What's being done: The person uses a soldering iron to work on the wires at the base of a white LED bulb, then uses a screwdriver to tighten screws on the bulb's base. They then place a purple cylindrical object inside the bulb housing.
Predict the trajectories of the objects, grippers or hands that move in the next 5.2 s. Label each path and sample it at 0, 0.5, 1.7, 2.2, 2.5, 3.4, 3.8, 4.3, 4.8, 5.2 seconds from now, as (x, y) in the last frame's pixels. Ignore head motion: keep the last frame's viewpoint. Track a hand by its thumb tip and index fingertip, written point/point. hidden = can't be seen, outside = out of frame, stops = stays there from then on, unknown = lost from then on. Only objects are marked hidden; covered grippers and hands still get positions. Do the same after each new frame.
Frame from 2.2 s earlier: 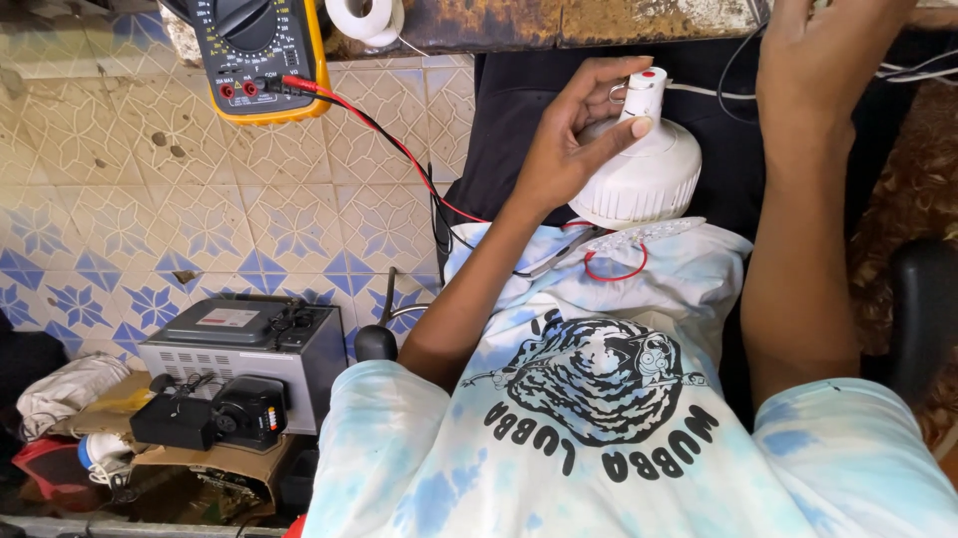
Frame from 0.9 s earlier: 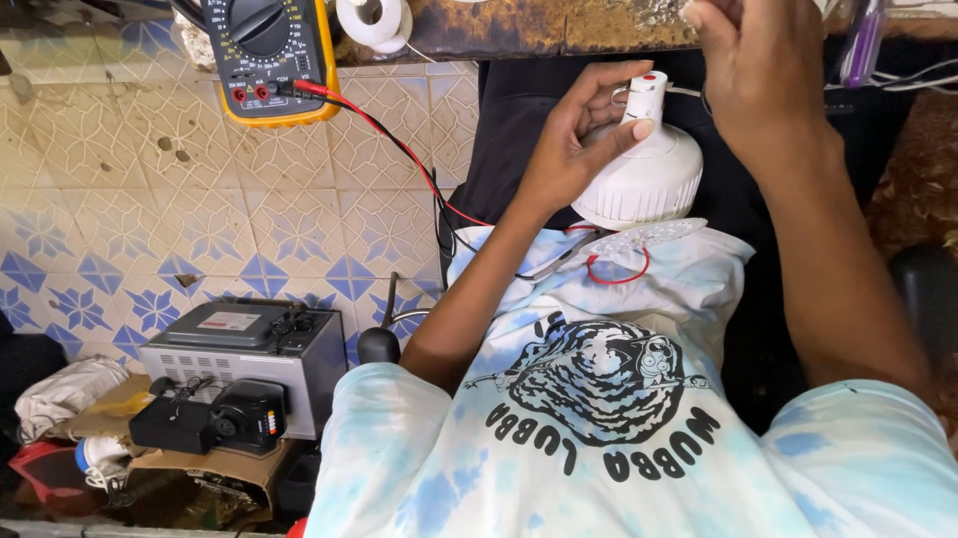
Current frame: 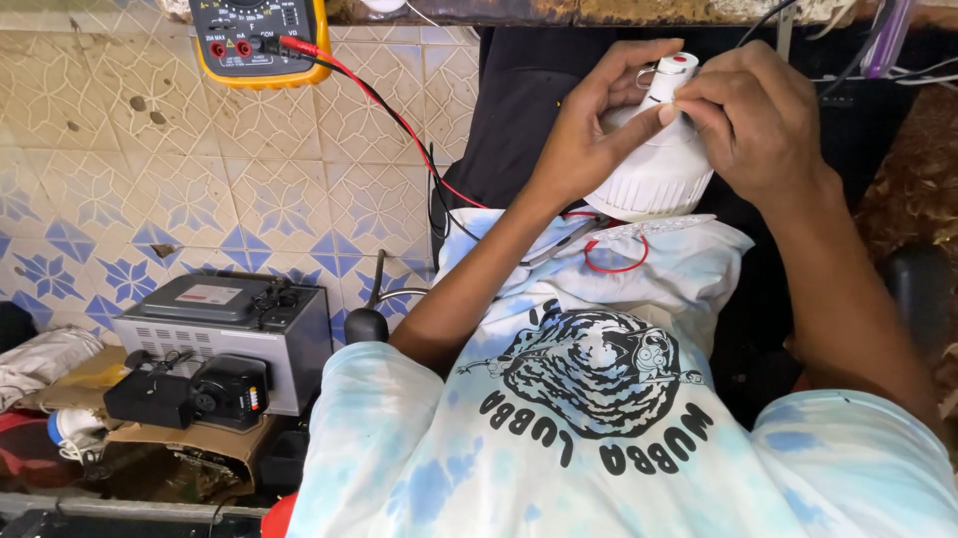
white LED bulb: (654, 154) (646, 154) (639, 150) (634, 160) (639, 163) (651, 158) stops
purple-handled screwdriver: (891, 33) (891, 33) (891, 33) (891, 33) (891, 33) (897, 21) (899, 33) (908, 29) (888, 29) (901, 77)
left hand: (674, 110)/(675, 51) (655, 99)/(670, 48) (649, 94)/(663, 45) (656, 103)/(667, 52) stops
right hand: (685, 90)/(687, 86) (662, 98)/(671, 96) (656, 97)/(673, 88) (668, 95)/(689, 94) (664, 91)/(689, 102) (891, 22)/(916, 22) (884, 40)/(917, 26) (890, 39)/(926, 13) (854, 38)/(906, 12) outside/(933, 122)

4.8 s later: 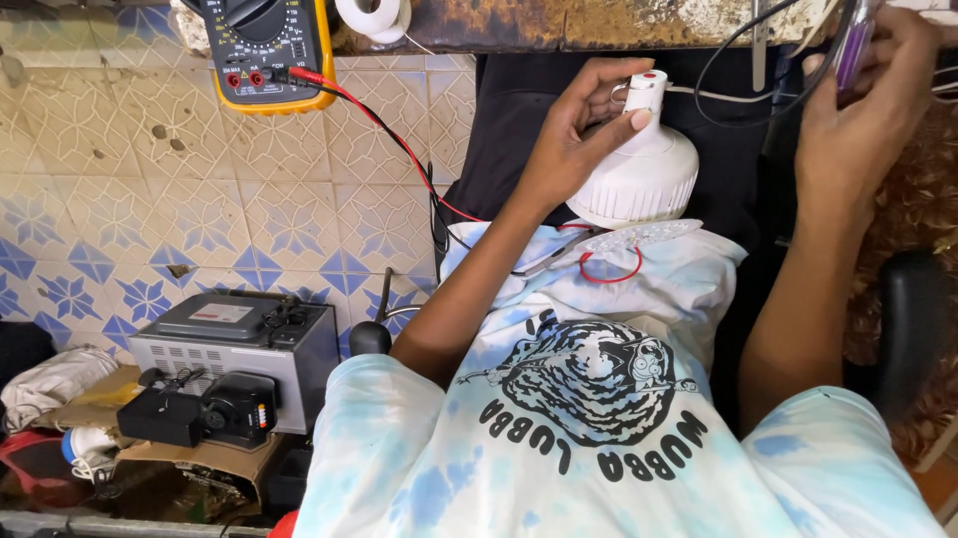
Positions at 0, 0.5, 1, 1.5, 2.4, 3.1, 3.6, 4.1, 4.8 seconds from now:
white LED bulb: (638, 163) (636, 163) (640, 162) (642, 167) (628, 173) (646, 166) (644, 167) (648, 180) (645, 179)
purple-handled screwdriver: (856, 37) (869, 80) (885, 134) (904, 199) (664, 114) (761, 109) (845, 104) (871, 73) (852, 40)
left hand: (644, 118)/(646, 68) (643, 117)/(645, 69) (647, 116)/(648, 65) (646, 116)/(652, 70) (634, 112)/(650, 72) (639, 109)/(656, 69) (646, 108)/(657, 70) (646, 123)/(670, 92) (639, 115)/(664, 90)
right hand: (826, 48)/(870, 21) (946, 106)/(911, 125) unknown

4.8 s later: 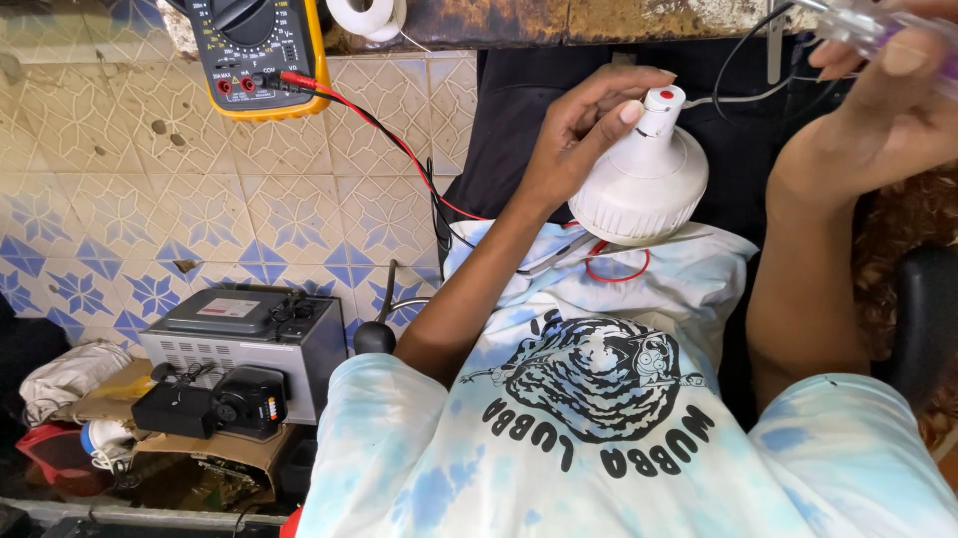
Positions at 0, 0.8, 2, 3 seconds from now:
white LED bulb: (642, 175) (636, 161) stops
purple-handled screwdriver: (861, 27) (837, 122) (810, 133) (816, 103)
left hand: (635, 108)/(662, 81) (599, 90)/(633, 47) (584, 79)/(601, 97) (590, 87)/(611, 90)
right hand: (910, 51)/(881, 22) outside/(900, 166) (957, 178)/(915, 124) outside/(872, 135)

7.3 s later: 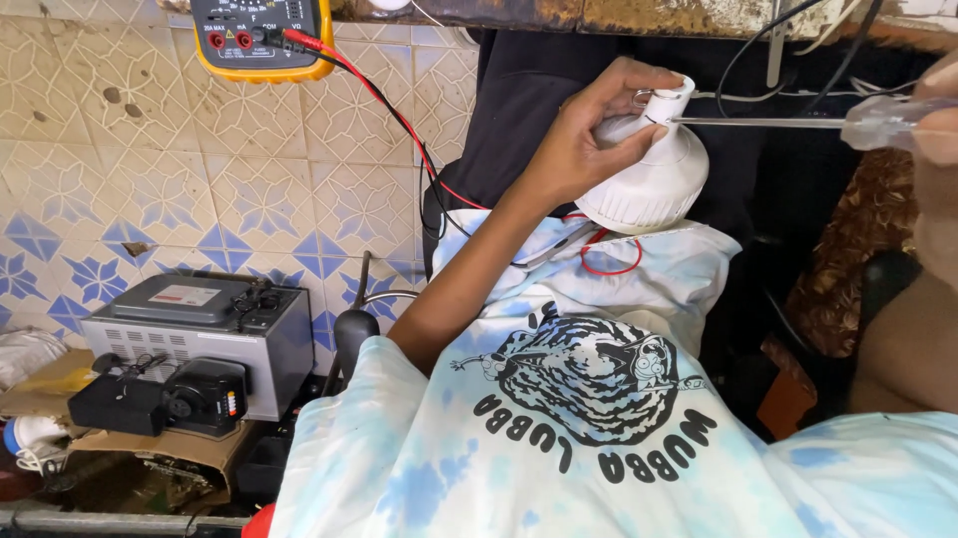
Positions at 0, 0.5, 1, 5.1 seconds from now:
purple-handled screwdriver: (838, 124) (823, 100) (799, 108) hidden
left hand: (663, 128)/(676, 85) (662, 125)/(675, 80) (617, 82)/(650, 39) (671, 120)/(685, 77)
right hand: (942, 152)/(909, 138) (901, 108)/(900, 88) (877, 103)/(870, 120) unknown

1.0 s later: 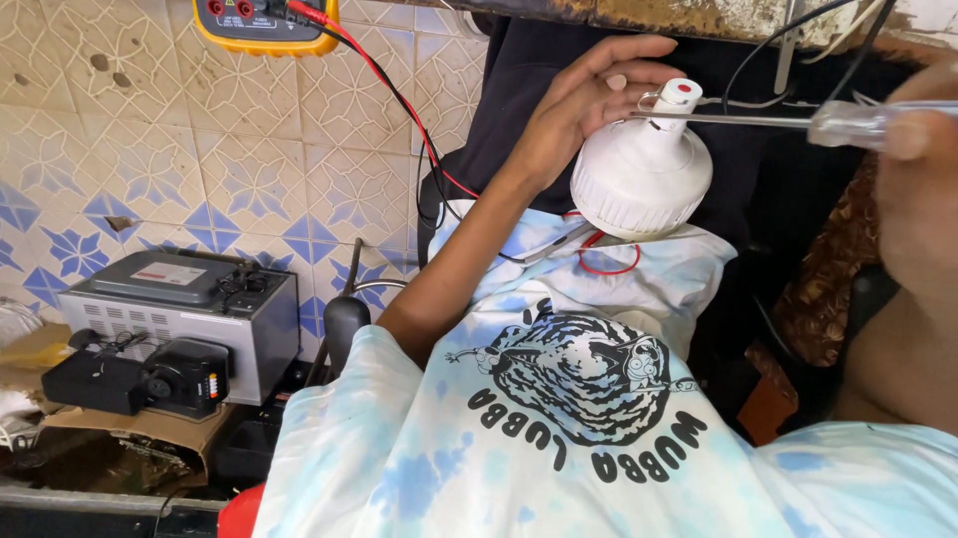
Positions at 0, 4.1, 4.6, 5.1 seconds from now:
purple-handled screwdriver: (808, 123) hidden hidden (860, 105)
left hand: (633, 86)/(668, 45) (684, 127)/(701, 85) stops

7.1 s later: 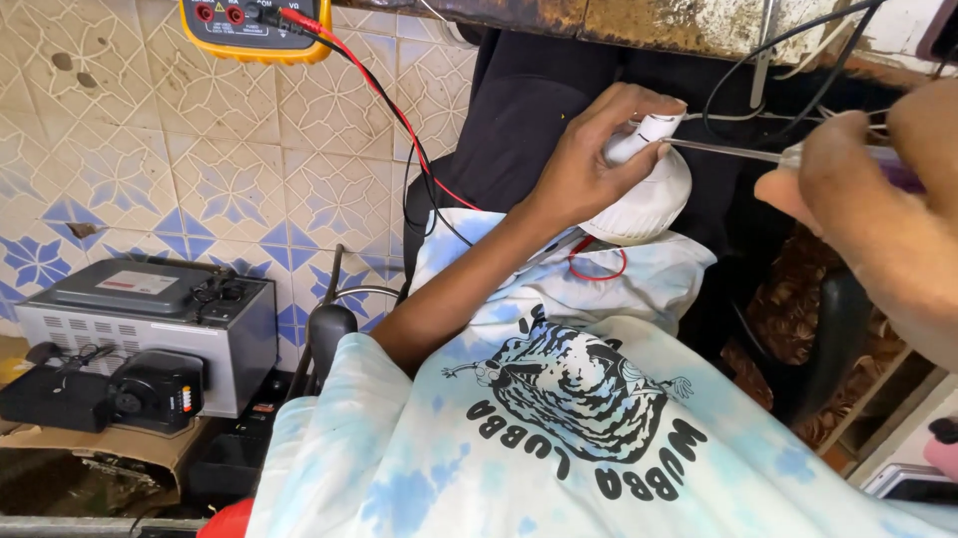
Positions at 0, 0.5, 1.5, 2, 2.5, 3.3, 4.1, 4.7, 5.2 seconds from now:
purple-handled screwdriver: (786, 158) (782, 173) (803, 158) (798, 164) (793, 169) (785, 163) (767, 148) (769, 168) (806, 182)
left hand: (666, 147)/(682, 115) (660, 150)/(681, 115) (658, 146)/(682, 110) (662, 150)/(686, 117) (655, 151)/(676, 115) (652, 146)/(672, 112) (652, 144)/(669, 110) (651, 147)/(671, 114) (669, 148)/(658, 88)
right hand: (774, 163)/(874, 145) (761, 195)/(834, 110) (798, 206)/(840, 166) unknown

